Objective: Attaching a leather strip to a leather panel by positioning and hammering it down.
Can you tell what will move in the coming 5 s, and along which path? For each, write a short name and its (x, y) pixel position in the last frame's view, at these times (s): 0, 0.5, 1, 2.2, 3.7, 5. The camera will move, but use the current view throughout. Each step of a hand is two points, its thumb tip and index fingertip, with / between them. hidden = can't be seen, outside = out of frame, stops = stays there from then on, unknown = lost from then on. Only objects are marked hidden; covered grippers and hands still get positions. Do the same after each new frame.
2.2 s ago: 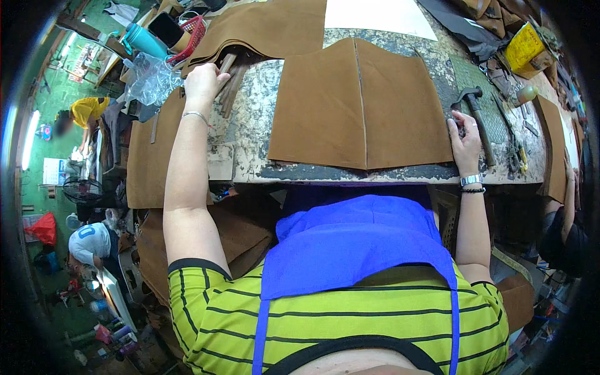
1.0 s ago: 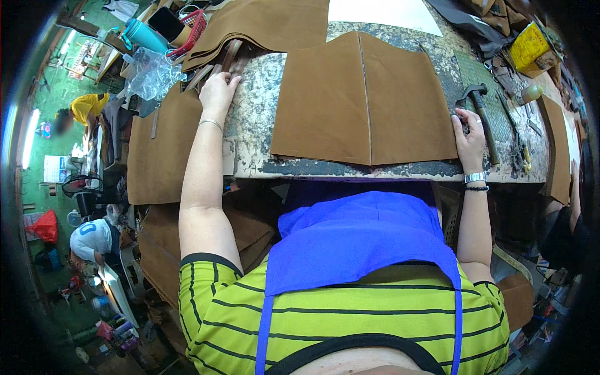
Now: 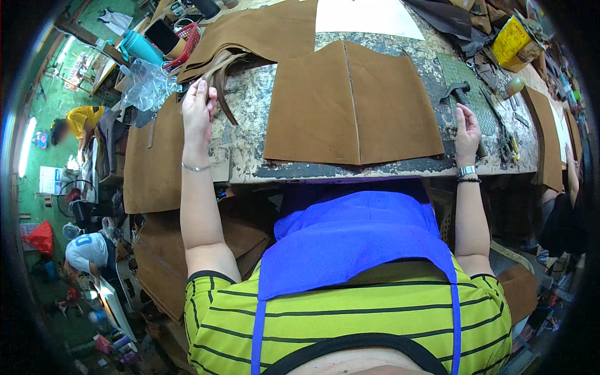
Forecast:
bunch of brown leather strips: (216, 77) (286, 124) (259, 143) (214, 104) (220, 133) (219, 129)
left hand: (203, 81)/(208, 79) (288, 151)/(284, 143) (226, 102)/(236, 90) (234, 70)/(228, 75) (221, 119)/(211, 115) (218, 74)/(231, 72)
right hand: (456, 109)/(455, 103) (289, 127)/(285, 136) (272, 164)/(270, 168) (278, 197)/(275, 191) (223, 110)/(225, 101) (222, 65)/(227, 52)

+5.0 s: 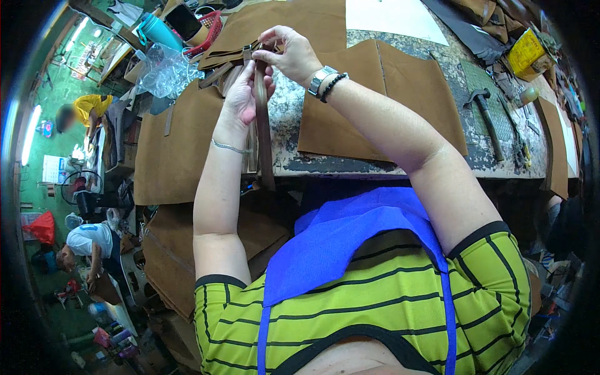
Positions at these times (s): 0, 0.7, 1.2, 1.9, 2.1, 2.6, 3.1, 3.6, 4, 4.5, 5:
leather strip with metal buckle: (263, 122) (343, 216) (392, 124) (384, 109) (386, 105) (385, 107) (380, 113) (378, 113) (376, 114) (378, 113) (385, 110)
left hand: (250, 61)/(264, 60) (218, 60)/(227, 67) (393, 130)/(395, 116) (384, 136)/(380, 117) (387, 139)/(384, 119) (388, 144)/(387, 128) (384, 95)/(383, 77) (378, 73)/(378, 55) (376, 71)/(377, 54) (377, 73)/(378, 56) (380, 67)/(377, 52)
right hand: (256, 52)/(262, 39) (389, 203)/(405, 182) (411, 111)/(404, 105) (388, 41)/(385, 38) (380, 37)/(379, 37) (373, 42)/(374, 44) (372, 42)/(373, 43) (373, 41)/(372, 43) (372, 41)/(372, 44) (378, 38)/(376, 42) (396, 172)/(392, 149)

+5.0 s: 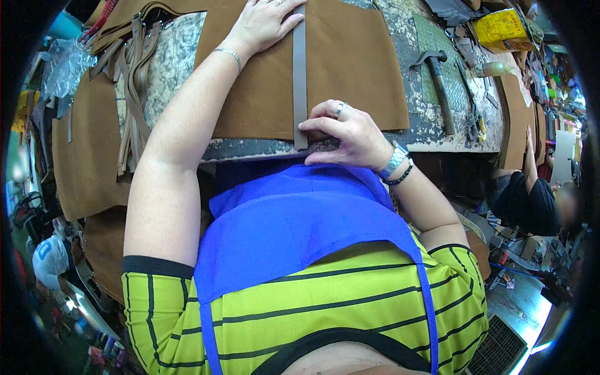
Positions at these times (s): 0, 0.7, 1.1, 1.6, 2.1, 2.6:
leather strip with metal buckle: (300, 73) (303, 70) (302, 67) (301, 56) (296, 61) (301, 62)
claw hammer with dark handle: (440, 85) (440, 85) (440, 85) (440, 85) (440, 85) (435, 58)
right hand: (312, 153)/(307, 125) (318, 145)/(312, 137) (309, 155)/(311, 140) (276, 135)/(293, 76) (299, 123)/(311, 71) (426, 67)/(430, 67)

